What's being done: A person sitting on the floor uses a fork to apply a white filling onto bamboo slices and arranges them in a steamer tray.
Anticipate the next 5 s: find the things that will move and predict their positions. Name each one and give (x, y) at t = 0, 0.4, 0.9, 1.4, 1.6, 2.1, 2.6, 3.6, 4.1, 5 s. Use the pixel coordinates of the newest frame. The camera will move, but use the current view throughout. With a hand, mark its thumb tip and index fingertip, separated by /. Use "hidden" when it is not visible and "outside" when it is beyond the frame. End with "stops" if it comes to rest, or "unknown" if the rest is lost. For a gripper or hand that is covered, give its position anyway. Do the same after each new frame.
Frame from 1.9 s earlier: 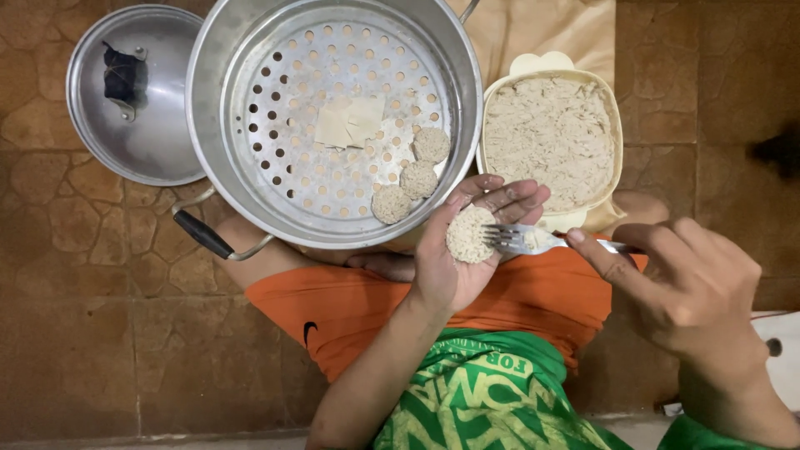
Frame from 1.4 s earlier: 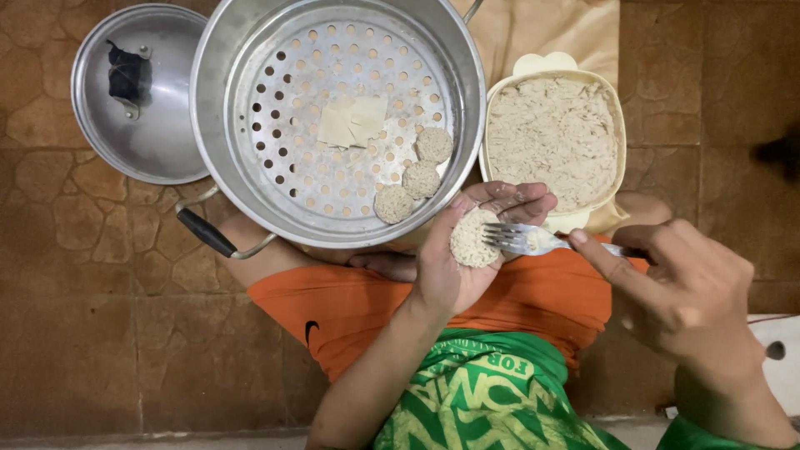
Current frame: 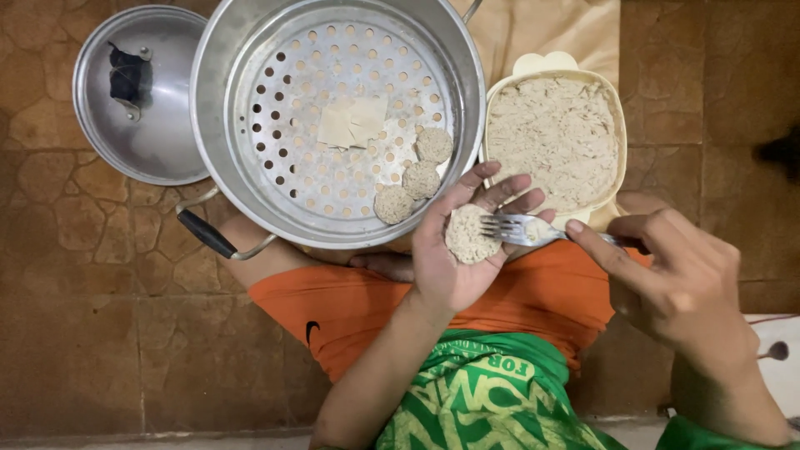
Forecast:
metal fork: (556, 233) (567, 236) (561, 239) (562, 244) (547, 252) (551, 251) (537, 237) (550, 240) (561, 233) (563, 238)
left hand: (462, 193)/(493, 164) (465, 201)/(490, 175) (453, 187)/(492, 173) (450, 183)/(485, 171) (449, 186)/(481, 172) (447, 184)/(480, 174) (464, 196)/(491, 175) (461, 194)/(497, 179) (457, 220)/(492, 166) (459, 190)/(486, 171)
right hand: (622, 243)/(577, 227) (635, 237)/(587, 227) (621, 255)/(579, 228) (633, 253)/(584, 233) (600, 264)/(563, 242) (607, 268)/(569, 239) (595, 251)/(554, 229) (616, 233)/(570, 230) (631, 234)/(580, 223) (631, 243)/(585, 230)

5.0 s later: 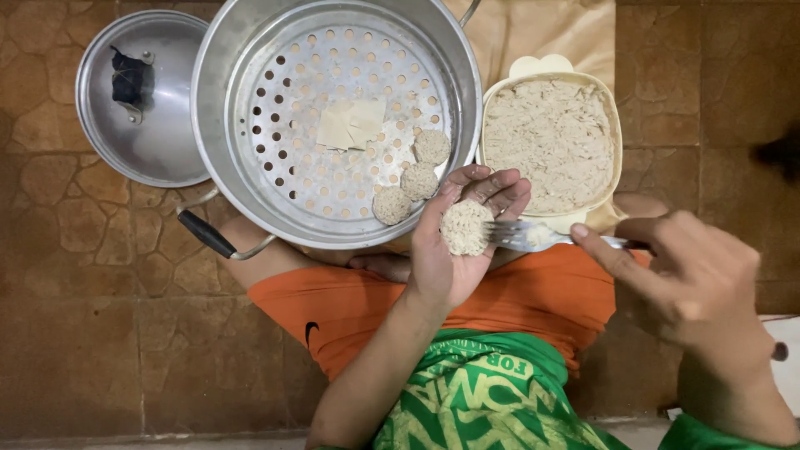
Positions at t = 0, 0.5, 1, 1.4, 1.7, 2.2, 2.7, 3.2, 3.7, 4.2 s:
metal fork: (560, 238) (558, 244) (548, 237) (527, 237) (539, 239) (561, 228) (562, 234) (557, 237) (618, 167) (604, 157)
round slice with white filling: (468, 228) (466, 226) (475, 231) (480, 235) (484, 236) (477, 229) (470, 231) (473, 231) (445, 209) (435, 204)
left hand: (455, 189)/(483, 171) (455, 190)/(484, 171) (466, 197)/(490, 177) (471, 197)/(498, 181) (470, 192)/(502, 180) (461, 206)/(500, 160) (464, 198)/(491, 174) (465, 192)/(498, 177) (418, 170)/(461, 162) (412, 165)/(451, 155)
right hand: (627, 241)/(581, 229) (612, 260)/(576, 234) (607, 250)/(566, 231) (592, 253)/(544, 228) (598, 240)/(558, 231) (621, 245)/(578, 222) (626, 244)/(582, 226) (616, 247)/(575, 227) (653, 165)/(665, 171) (624, 174)/(688, 168)

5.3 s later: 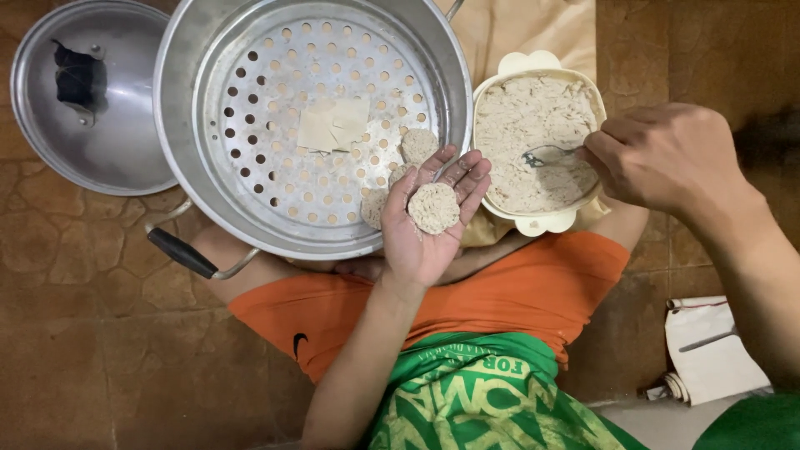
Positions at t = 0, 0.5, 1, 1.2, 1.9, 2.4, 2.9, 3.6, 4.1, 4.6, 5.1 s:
metal fork: (574, 153) (574, 152) (600, 163) (544, 194) (546, 221) (555, 233) (548, 232) (564, 232) (566, 234) (566, 227) (565, 225)
round slice with white filling: (434, 207) (435, 209) (446, 210) (464, 217) (475, 233) (483, 239) stops
left hand: (415, 170)/(451, 149) (417, 171)/(452, 148) (433, 177)/(462, 151) (449, 178)/(490, 155) (471, 195)/(503, 172) (482, 203)/(525, 176) (483, 203)/(530, 179) (482, 203)/(532, 178) (482, 203)/(529, 179) (473, 201)/(525, 176) (480, 206)/(533, 179)
right hand: (595, 135)/(619, 148) (599, 148)/(608, 149) (630, 160)/(635, 170) (601, 210)/(562, 186) (584, 240)/(549, 220) (614, 244)/(570, 224) (614, 248)/(564, 223) (627, 246)/(586, 226) (625, 234)/(591, 224) (636, 241)/(587, 222) (636, 245)/(587, 220)

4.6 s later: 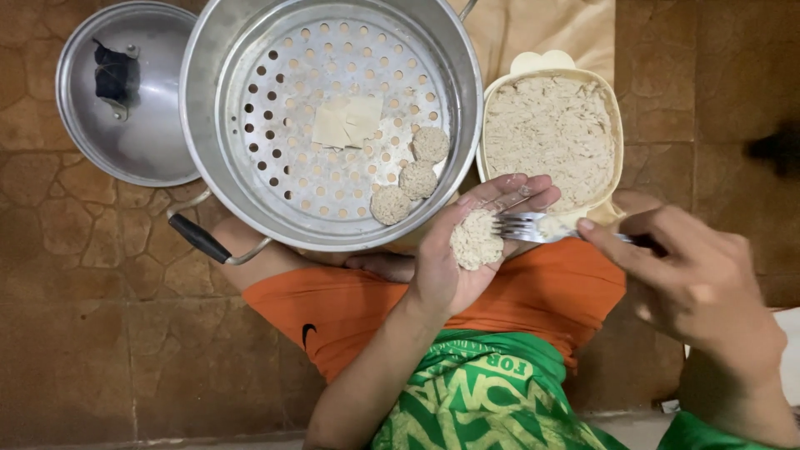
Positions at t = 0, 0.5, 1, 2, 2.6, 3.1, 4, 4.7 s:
metal fork: (566, 231) (565, 229) (563, 233) (558, 236) (540, 241) (572, 233) (554, 237) (561, 228)
left hand: (470, 202)/(523, 179) (477, 207)/(531, 181) (469, 197)/(519, 180) (472, 197)/(499, 162) (477, 197)/(501, 161) (457, 185)/(491, 163) (464, 199)/(502, 169) (462, 201)/(497, 172)
right hand: (638, 247)/(587, 227) (638, 252)/(587, 225) (633, 251)/(583, 229) (625, 257)/(575, 228) (606, 261)/(558, 229) (635, 253)/(590, 226) (617, 261)/(573, 226) (621, 243)/(577, 223)

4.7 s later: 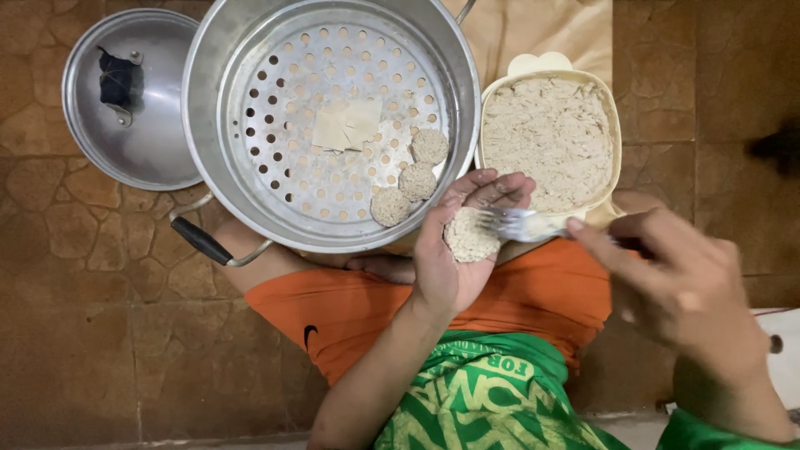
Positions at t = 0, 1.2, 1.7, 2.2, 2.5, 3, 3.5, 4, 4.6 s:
metal fork: (558, 229) (558, 233) (561, 235) (558, 238) (541, 242) (529, 240) (534, 243) (544, 246) (556, 234)
right hand: (617, 243)/(573, 223) (618, 253)/(575, 222) (631, 251)/(578, 228) (628, 242)/(576, 228) (601, 266)/(558, 235) (592, 261)/(543, 232) (600, 254)/(551, 234) (609, 267)/(561, 239) (620, 247)/(572, 229)

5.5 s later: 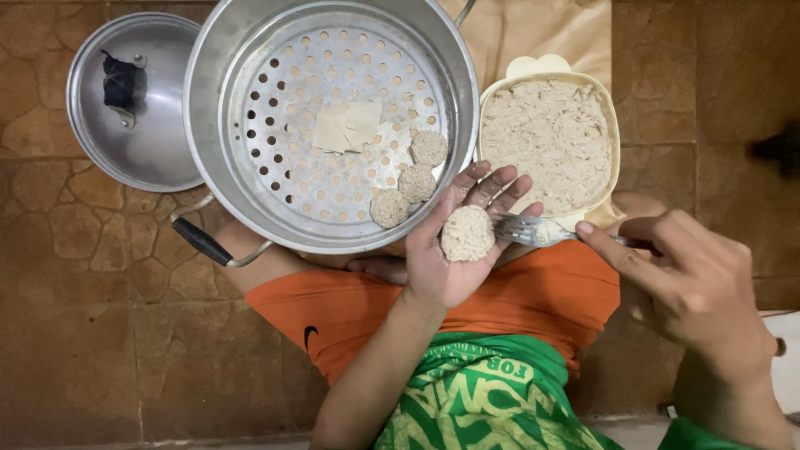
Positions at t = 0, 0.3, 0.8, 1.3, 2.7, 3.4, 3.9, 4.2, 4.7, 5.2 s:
metal fork: (566, 234) (556, 240) (526, 252) (535, 244) (606, 203) (596, 181) stops
round slice with white filling: (468, 234) (467, 234) (474, 236) (475, 238) (497, 231) (457, 219) (451, 222) (431, 227) (369, 174) (346, 208)
left hand: (452, 191)/(487, 166) (444, 187)/(499, 171) (459, 190)/(512, 176) (465, 199)/(509, 174) (473, 186)/(522, 176) (418, 173)/(487, 150) (403, 177)/(475, 149) (371, 190)/(452, 147) (206, 221)/(224, 170) (177, 187)/(194, 151)
right hand: (634, 241)/(586, 224) (624, 254)/(574, 230) (580, 274)/(541, 244) (598, 261)/(551, 235) (675, 235)/(645, 200) (613, 188)/(626, 177) (521, 239)/(542, 184) (434, 259)/(404, 203) (380, 197)/(344, 160) (367, 220)/(326, 210)

